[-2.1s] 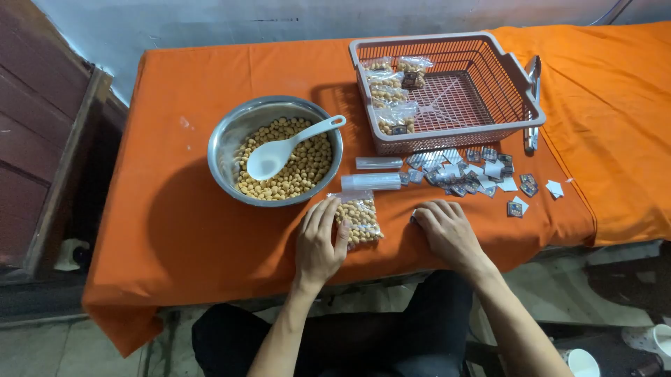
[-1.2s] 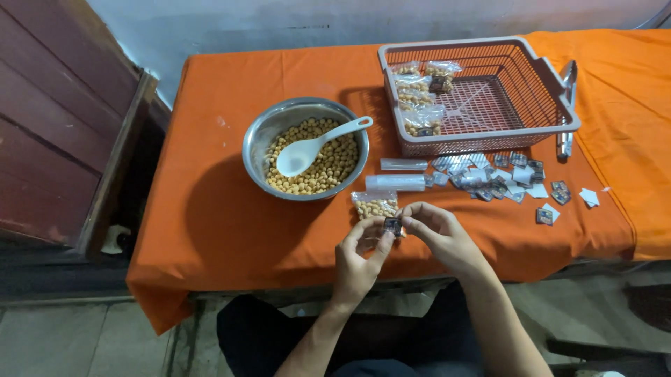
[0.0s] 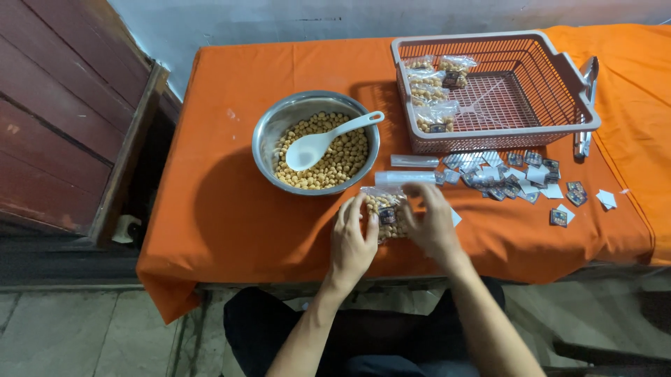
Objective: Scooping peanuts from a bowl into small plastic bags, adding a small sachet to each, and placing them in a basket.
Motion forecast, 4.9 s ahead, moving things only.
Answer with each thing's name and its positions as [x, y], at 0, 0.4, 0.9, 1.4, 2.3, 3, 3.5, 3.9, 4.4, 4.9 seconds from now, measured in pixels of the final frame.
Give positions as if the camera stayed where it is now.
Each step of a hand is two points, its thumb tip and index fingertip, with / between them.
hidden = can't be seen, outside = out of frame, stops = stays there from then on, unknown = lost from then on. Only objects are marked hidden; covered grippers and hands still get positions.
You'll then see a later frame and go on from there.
clear bag filled with peanuts: [386, 214] [391, 218] [391, 219] [386, 220] [392, 216] [438, 173] [468, 69] [462, 76] [453, 80] [453, 79]
small dark square label: [387, 216] [389, 218] [390, 223] [387, 224] [393, 216] [444, 177] [471, 73] [463, 80] [457, 82] hidden
left hand: [373, 215]/[366, 195] [371, 193]/[367, 191] [368, 193]/[372, 198] [368, 201]/[378, 197] [375, 197]/[380, 203] [414, 163]/[415, 158] [375, 211]/[367, 199] stops
right hand: [404, 203]/[404, 190] [397, 197]/[397, 193] [404, 193]/[400, 191] [408, 212]/[398, 195] [405, 191]/[397, 183] [442, 190]/[444, 146] [459, 86]/[475, 57] [450, 89]/[466, 60] [464, 93]/[466, 63] [465, 87]/[456, 86]

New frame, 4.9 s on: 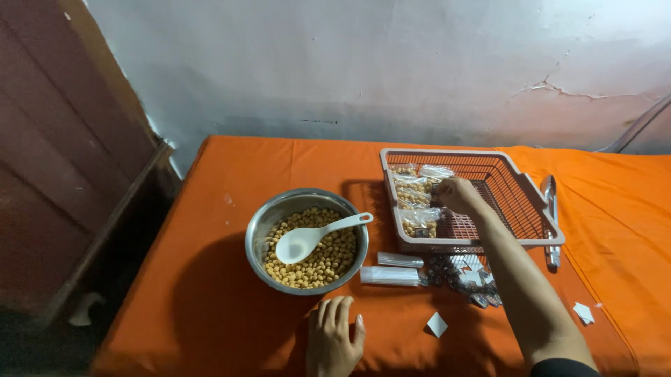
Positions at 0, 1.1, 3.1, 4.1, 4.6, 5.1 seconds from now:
white square backing paper: [437, 325] [467, 318] [473, 330] stops
small clear zip bag: hidden hidden [374, 287] [386, 291] [401, 270] [404, 282]
stack of clear plastic bags: [390, 276] [390, 276] [390, 276] [385, 293] [391, 287] [388, 293]
left hand: [360, 317]/[351, 299] outside outside [386, 308]/[379, 287] [383, 302]/[382, 300] [367, 303]/[366, 304]
right hand: [444, 196]/[436, 195] [437, 347]/[439, 329] [384, 289]/[386, 293] [391, 293]/[396, 300] [407, 257]/[418, 264] [425, 263]/[431, 258]

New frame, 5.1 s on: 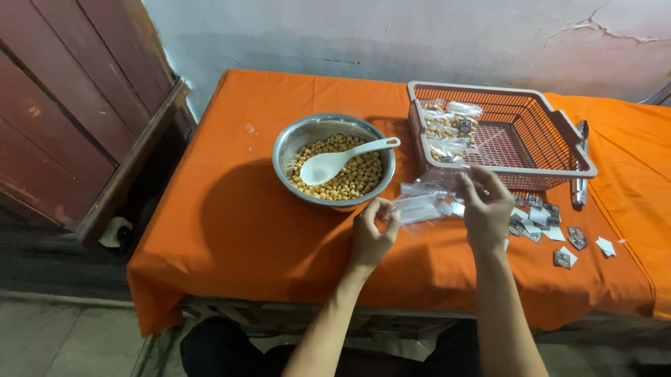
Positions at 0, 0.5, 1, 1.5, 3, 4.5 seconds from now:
small clear zip bag: [432, 197] [430, 210] [421, 215] [359, 258] [353, 299] [360, 309]
left hand: [394, 214]/[393, 216] [388, 214]/[388, 207] [391, 225]/[378, 219] [358, 292]/[334, 270] [351, 323]/[336, 333] [347, 323]/[344, 336]
right hand: [458, 173]/[464, 169] [473, 193]/[481, 186] [467, 202]/[471, 198] [405, 265]/[395, 260] [367, 339]/[363, 296] [376, 321]/[388, 337]

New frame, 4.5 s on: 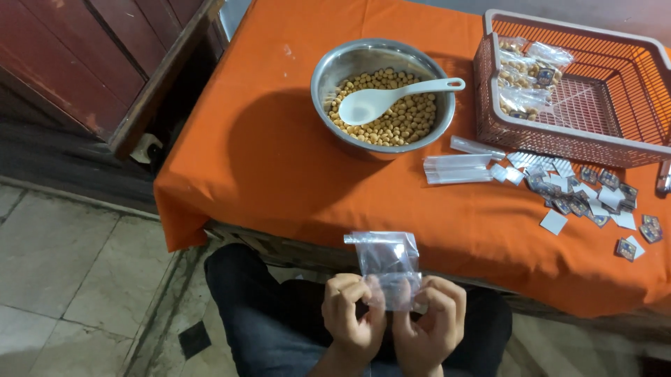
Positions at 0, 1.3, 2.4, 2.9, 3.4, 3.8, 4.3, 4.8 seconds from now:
left hand: [374, 281]/[368, 294] [378, 271]/[359, 258] [375, 274]/[374, 263] [390, 286]/[375, 268] [370, 279]/[378, 264] [373, 271]/[369, 261] [374, 267]/[368, 258] [368, 266]/[366, 259]
right hand: [405, 284]/[416, 302] [399, 284]/[405, 289] [416, 282]/[409, 271] [404, 285]/[412, 289] [412, 279]/[424, 259] [422, 277]/[437, 260] [424, 273]/[441, 257] [416, 268]/[428, 255]

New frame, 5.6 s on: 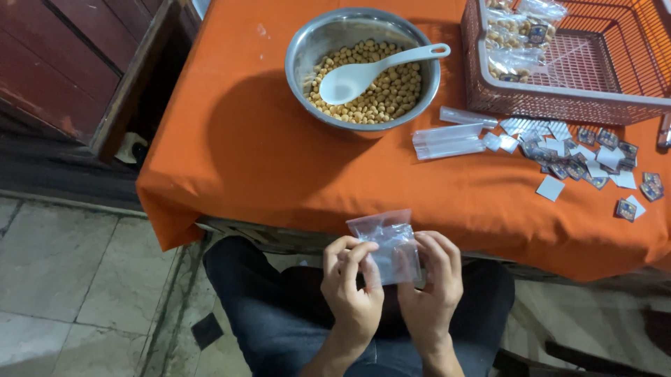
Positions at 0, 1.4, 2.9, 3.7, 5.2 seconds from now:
small clear zip bag: [386, 247] [378, 227] [375, 259] [371, 226] outside
white plastic spoon: [366, 75] [366, 75] [366, 75] [366, 75] [355, 55]
left hand: [360, 253]/[374, 245] [380, 255]/[355, 230] [389, 278]/[399, 237] [390, 240]/[384, 201] [333, 8]/outside
right hand: [402, 252]/[416, 236] [409, 226]/[404, 209] [393, 291]/[374, 284] [409, 261]/[385, 251] [362, 46]/[361, 54]

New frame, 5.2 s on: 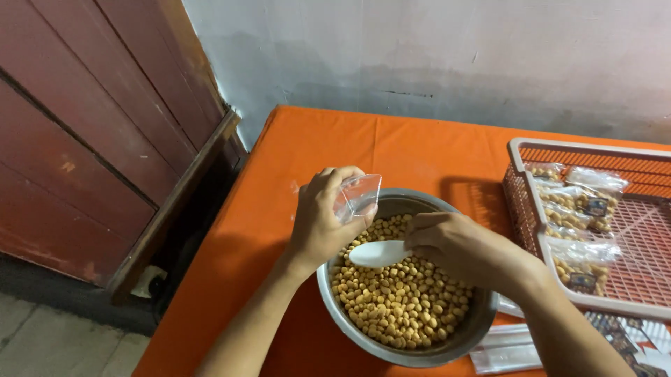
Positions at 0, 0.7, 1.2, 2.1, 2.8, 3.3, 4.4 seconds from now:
small clear zip bag: [358, 197] [358, 199] [363, 207] [366, 211] stops
white plastic spoon: [396, 251] [394, 242] [437, 238] [394, 247] [388, 245] [416, 255] [381, 265]
left hand: [375, 211]/[361, 177] [374, 212]/[362, 180] [379, 219]/[367, 184] [380, 222]/[370, 190] stops
right hand: [406, 252]/[404, 256] [419, 242]/[411, 246] [472, 243]/[454, 232] [404, 253]/[403, 257] [404, 251]/[405, 252] [438, 260]/[429, 254] [389, 268]/[392, 268]

